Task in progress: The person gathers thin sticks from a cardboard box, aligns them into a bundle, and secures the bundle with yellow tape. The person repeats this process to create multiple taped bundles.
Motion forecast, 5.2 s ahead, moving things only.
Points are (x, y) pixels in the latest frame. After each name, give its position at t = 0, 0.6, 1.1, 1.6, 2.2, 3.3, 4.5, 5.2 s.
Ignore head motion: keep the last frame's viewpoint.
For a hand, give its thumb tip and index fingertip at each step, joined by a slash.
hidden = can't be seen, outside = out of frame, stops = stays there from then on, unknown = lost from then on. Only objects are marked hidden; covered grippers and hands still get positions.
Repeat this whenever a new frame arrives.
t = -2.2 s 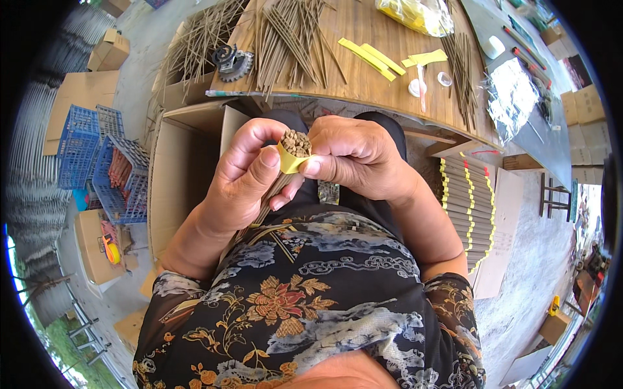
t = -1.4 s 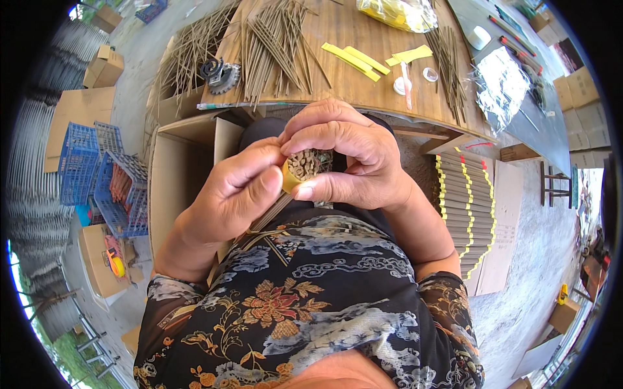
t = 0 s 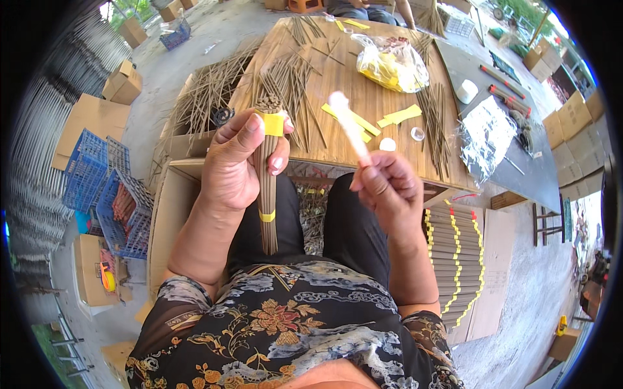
bundle of thin brown sticks: (267, 185) (256, 203) (259, 200) (260, 197) (262, 196) (287, 185) (260, 243) (244, 247)
pale glue applicator stick: (352, 131) (283, 150) (271, 148) (266, 151) (284, 155) (383, 141) (382, 152) (382, 152)
yellow paper strip: (273, 124) (247, 128) (243, 129) (238, 123) (244, 123) (309, 133) (273, 200) (254, 197)
left hand: (249, 122)/(268, 112) (227, 128)/(254, 128) (227, 129)/(258, 122) (219, 128)/(258, 113) (221, 125)/(261, 120) (300, 126)/(312, 126) (249, 190)/(296, 190) (229, 188)/(267, 182)
right hand: (371, 171)/(363, 165) (308, 187)/(305, 168) (297, 189)/(289, 166) (300, 193)/(291, 169) (313, 198)/(304, 175) (391, 154)/(391, 163) (281, 212)/(276, 175) (263, 204)/(246, 169)

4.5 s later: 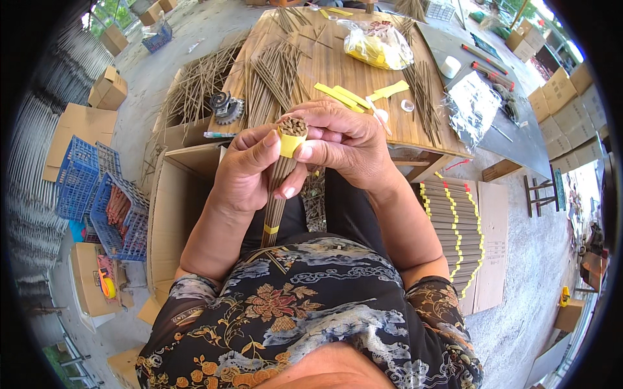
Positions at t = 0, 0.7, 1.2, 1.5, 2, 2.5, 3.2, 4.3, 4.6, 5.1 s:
bundle of thin brown sticks: (277, 190) (260, 197) (252, 154) (258, 144) (285, 119) (215, 135) (256, 150) (261, 116) (261, 110) (259, 199)
yellow paper strip: (290, 145) (271, 144) (236, 78) (251, 75) (400, 76) (305, 168) (329, 240) hidden hidden hidden
left hand: (268, 133)/(310, 135) (245, 137)/(282, 129) (215, 79)/(251, 71) (248, 73)/(270, 69) (231, 152)/(226, 99) (162, 92)/(165, 96) (201, 63)/(214, 68) (297, 116)/(260, 83) (298, 96)/(285, 87) (301, 176)/(295, 167)
right hand: (297, 156)/(291, 122) (280, 149)/(262, 118) (259, 167)/(254, 160) (259, 155)/(262, 150) (368, 81)/(356, 86) (273, 160)/(287, 132) (250, 170)/(267, 174) (255, 145)/(256, 133) (251, 158)/(251, 117) (274, 179)/(284, 145)

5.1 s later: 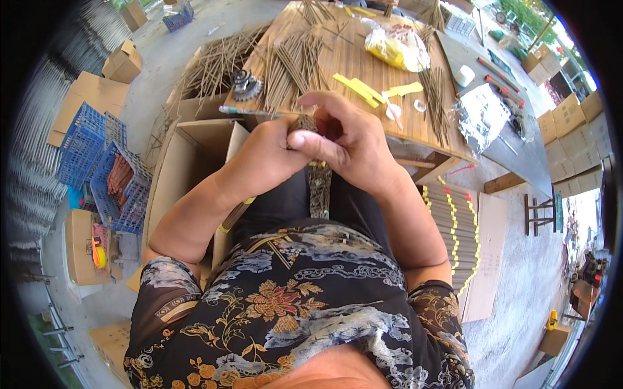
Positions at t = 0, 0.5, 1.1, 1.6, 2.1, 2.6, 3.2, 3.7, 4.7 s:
bundle of thin brown sticks: (277, 160) (279, 200) (290, 180) (263, 151) (258, 146) (253, 147) (254, 146) (255, 147) hidden
yellow paper strip: hidden hidden hidden hidden hidden (363, 90) (355, 75) (354, 84) (351, 94)
yellow paper strip: hidden hidden hidden hidden hidden hidden (349, 78) (347, 83) (344, 91)
left hand: (321, 145)/(314, 137) (302, 160)/(313, 177) (305, 151)/(313, 171) (278, 122)/(285, 141) (272, 120)/(278, 137) stops
right hand: (297, 140)/(309, 112) (305, 154)/(307, 158) (313, 168)/(307, 151) (350, 89)/(356, 87) (358, 91)/(359, 91) (360, 88)/(361, 89) (358, 81)/(363, 84) (357, 85)/(361, 88) (357, 85)/(364, 90)

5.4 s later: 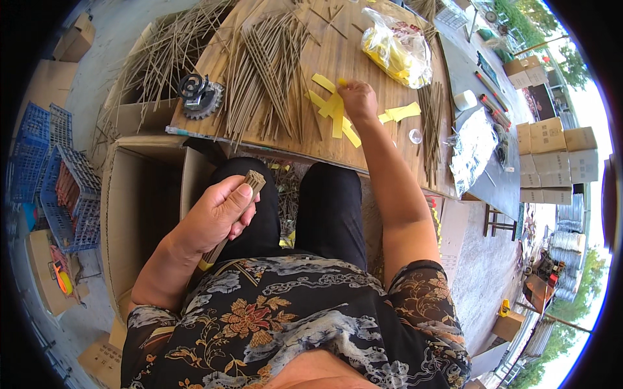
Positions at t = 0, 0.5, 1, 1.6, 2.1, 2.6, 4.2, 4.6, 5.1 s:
bundle of thin brown sticks: (230, 222) (235, 244) (250, 280) (261, 295) (264, 300) (275, 303) (298, 313) (303, 315) (299, 318)
yellow paper strip: (333, 100) (387, 110) (299, 260) (302, 270) (304, 277) (314, 293) (297, 272) (304, 280) (318, 288)
left hand: (250, 186)/(256, 201) (257, 202)/(265, 218) (273, 238)/(285, 238) (287, 262)/(296, 251) (276, 267)/(300, 261) (282, 278)/(299, 277) (312, 299)/(311, 240) (323, 304)/(311, 241) (321, 302)/(336, 257)
right hand: (338, 90)/(341, 87) (386, 103)/(374, 89) (295, 249)/(291, 253) (294, 268)/(295, 264) (294, 271)/(302, 270) (297, 284)/(308, 282) (325, 302)/(314, 291) (329, 311)/(318, 294) (329, 308)/(321, 300)

